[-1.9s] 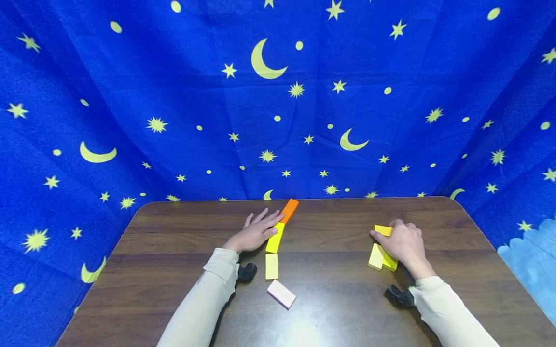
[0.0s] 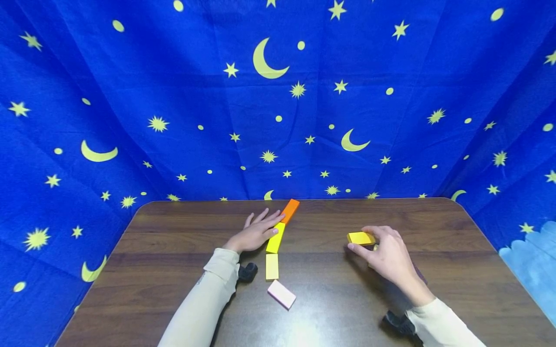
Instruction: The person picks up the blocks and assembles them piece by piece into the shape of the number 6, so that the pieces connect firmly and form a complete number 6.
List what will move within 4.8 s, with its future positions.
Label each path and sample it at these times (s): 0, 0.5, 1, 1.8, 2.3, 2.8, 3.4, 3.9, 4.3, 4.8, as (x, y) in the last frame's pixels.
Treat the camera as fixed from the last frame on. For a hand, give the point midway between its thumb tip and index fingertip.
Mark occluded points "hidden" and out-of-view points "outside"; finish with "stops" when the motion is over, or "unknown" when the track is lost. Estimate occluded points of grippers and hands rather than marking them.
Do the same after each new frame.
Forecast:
golden yellow block: (361, 238) (352, 246) (344, 255) (332, 274) (326, 283) (318, 293) (314, 297) stops
right hand: (355, 237) (346, 245) (337, 256) (325, 277) (319, 287) (311, 297) (306, 302) (304, 305) (302, 303) (305, 296)

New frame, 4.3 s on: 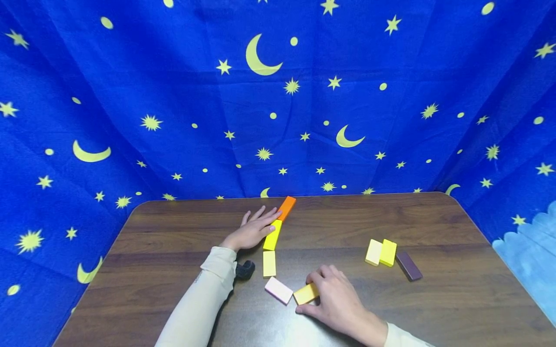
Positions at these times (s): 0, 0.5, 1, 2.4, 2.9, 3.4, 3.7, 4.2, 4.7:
right hand: (299, 299) (302, 292) (328, 272) (369, 247) (369, 250) (369, 253) (367, 254) (367, 253) (362, 255)

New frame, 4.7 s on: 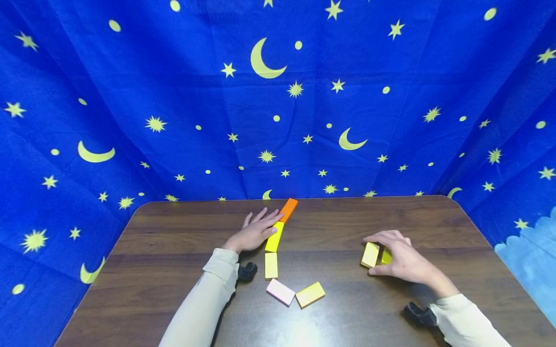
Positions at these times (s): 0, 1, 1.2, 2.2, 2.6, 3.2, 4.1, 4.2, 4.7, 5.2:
pale yellow block: (370, 254) (352, 263) (349, 264) (332, 271) (328, 273) stops
right hand: (364, 257) (347, 265) (344, 265) (327, 272) (323, 276) (324, 279) (326, 278) (327, 278) (340, 266) (357, 258)

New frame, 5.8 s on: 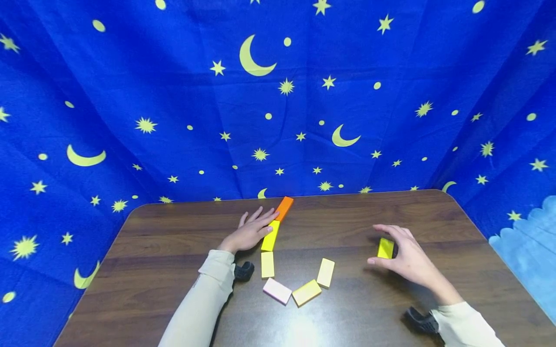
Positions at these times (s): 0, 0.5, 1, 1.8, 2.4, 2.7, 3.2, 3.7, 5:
bright yellow block: (386, 250) (386, 250) (385, 250) (384, 250) (383, 249) (383, 248) (375, 244) (367, 242) (338, 240)
right hand: (369, 245) (383, 242) (384, 248) (381, 250) (380, 250) (380, 248) (372, 244) (364, 241) (333, 240)

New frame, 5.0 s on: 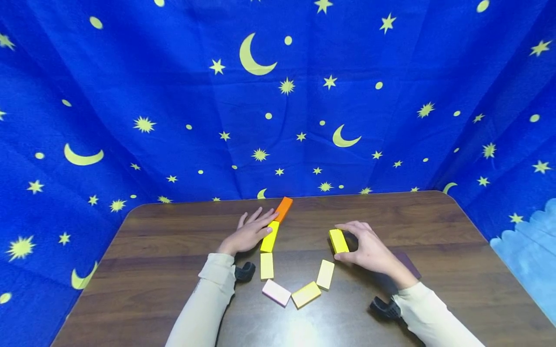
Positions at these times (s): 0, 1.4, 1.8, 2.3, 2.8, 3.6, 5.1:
bright yellow block: (339, 242) (328, 247) (327, 248) (326, 248) stops
right hand: (333, 242) (323, 248) stops

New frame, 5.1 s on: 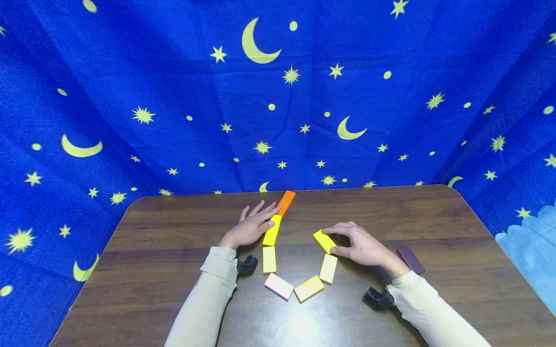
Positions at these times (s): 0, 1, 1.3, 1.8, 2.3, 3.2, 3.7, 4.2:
dark purple block: (411, 260) (411, 260) (411, 260) (411, 260) (411, 260) (410, 263) (403, 260) (381, 254)
right hand: (325, 241) (344, 237) (365, 240) (400, 248) (404, 257) (404, 264) (397, 259) (375, 254)

